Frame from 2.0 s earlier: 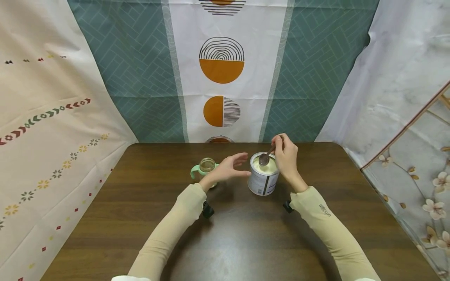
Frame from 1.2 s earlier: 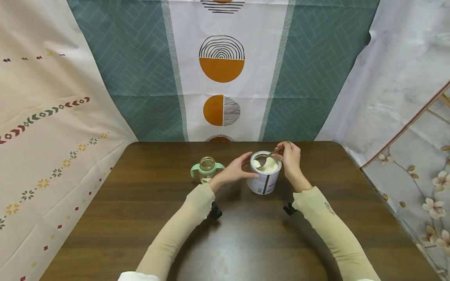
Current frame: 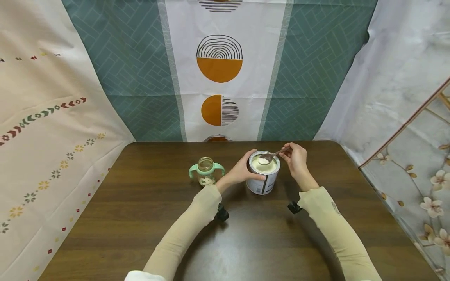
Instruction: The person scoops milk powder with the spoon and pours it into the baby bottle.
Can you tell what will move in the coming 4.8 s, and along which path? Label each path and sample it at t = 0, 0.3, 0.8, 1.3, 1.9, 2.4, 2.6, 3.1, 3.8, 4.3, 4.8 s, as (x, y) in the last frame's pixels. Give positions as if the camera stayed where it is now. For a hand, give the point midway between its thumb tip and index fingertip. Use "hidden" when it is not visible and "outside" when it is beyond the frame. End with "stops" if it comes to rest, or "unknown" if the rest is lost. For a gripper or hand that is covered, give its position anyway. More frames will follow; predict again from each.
metal spoon: (274, 155) (274, 155) (272, 155) (271, 154) (270, 153) (266, 152) (264, 152) (260, 152) (254, 153) (250, 152) (245, 151)
left hand: (259, 162) (258, 163) (258, 162) (256, 162) (253, 161) (251, 163) (250, 163) (246, 164) (240, 161) (238, 161) (231, 160)
right hand: (286, 145) (285, 147) (283, 147) (283, 146) (282, 144) (278, 142) (277, 142) (272, 142) (266, 142) (263, 141) (257, 141)

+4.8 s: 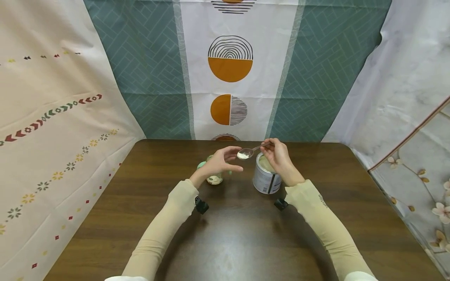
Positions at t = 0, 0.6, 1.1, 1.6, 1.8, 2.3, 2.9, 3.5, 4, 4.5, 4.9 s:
metal spoon: (253, 150) (248, 152) (245, 151) (237, 152) (235, 151) (230, 150) (223, 151) (219, 155) (220, 155) (223, 153) (225, 152)
left hand: (239, 158) (232, 157) (225, 153) (220, 154) (218, 155) stops
right hand: (265, 140) (260, 142) (257, 142) (251, 143) (249, 143) (241, 142) (227, 147) (219, 159) (220, 159) (227, 151) (233, 145)

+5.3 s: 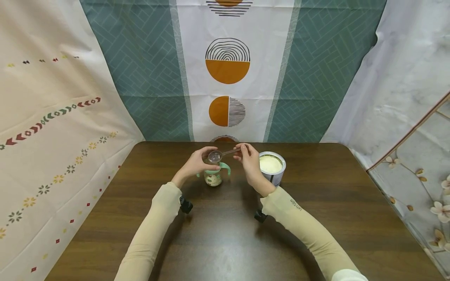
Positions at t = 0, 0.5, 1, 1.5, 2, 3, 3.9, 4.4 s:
metal spoon: (224, 154) (226, 152) (234, 148) (243, 147) (252, 144) (264, 146) (278, 149) (280, 152)
left hand: (217, 158) (217, 156) (219, 153) (223, 151) (227, 151) (237, 157) (246, 162) (251, 165)
right hand: (236, 145) (241, 145) (249, 142) (258, 140) (267, 137) (279, 137) (293, 138) (292, 138)

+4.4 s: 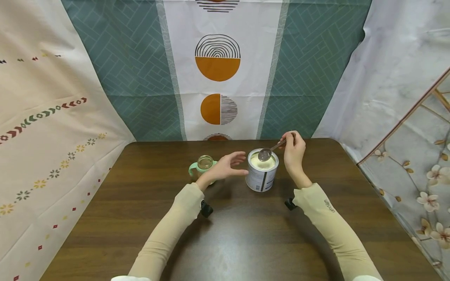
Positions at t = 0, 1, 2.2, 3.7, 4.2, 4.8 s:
metal spoon: (272, 149) (269, 158) (271, 155) (265, 147) (264, 147) (256, 146)
left hand: (244, 163) (252, 163) (255, 163) (242, 156) (238, 152) (231, 150)
right hand: (284, 135) (275, 145) (285, 146) (280, 139) (278, 138) (271, 137)

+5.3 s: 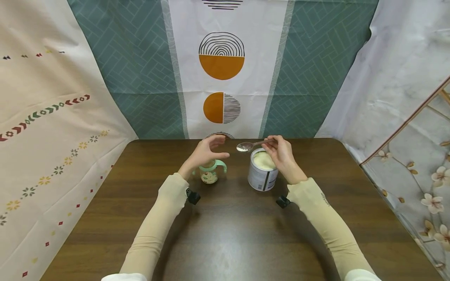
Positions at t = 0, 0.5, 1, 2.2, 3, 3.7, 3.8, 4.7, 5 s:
metal spoon: (254, 144) (248, 144) (242, 146) (216, 150) (217, 151) (224, 148) (225, 147) (235, 148) (241, 148)
left hand: (225, 146) (215, 147) (210, 153) (212, 159) (213, 159) (214, 158) (214, 157) (214, 152) (215, 152)
right hand: (269, 137) (264, 137) (257, 139) (224, 145) (225, 146) (239, 140) (240, 140) (250, 140) (254, 139)

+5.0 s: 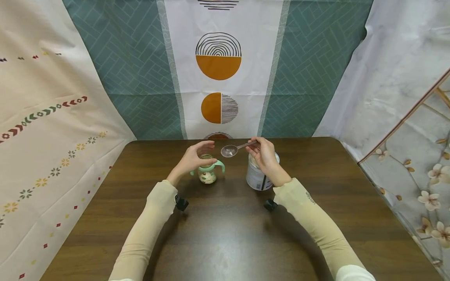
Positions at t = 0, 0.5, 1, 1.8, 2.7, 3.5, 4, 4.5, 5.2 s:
metal spoon: (238, 148) (252, 146) (263, 146) (270, 150) (267, 153) (268, 155) (271, 151) (273, 153) (268, 150)
left hand: (213, 152) (220, 151) (227, 150) (240, 157) (251, 161) (257, 160) stops
right hand: (252, 139) (264, 136) (275, 136) (283, 138) (270, 143) (279, 143) (283, 144) (286, 145) (280, 142)

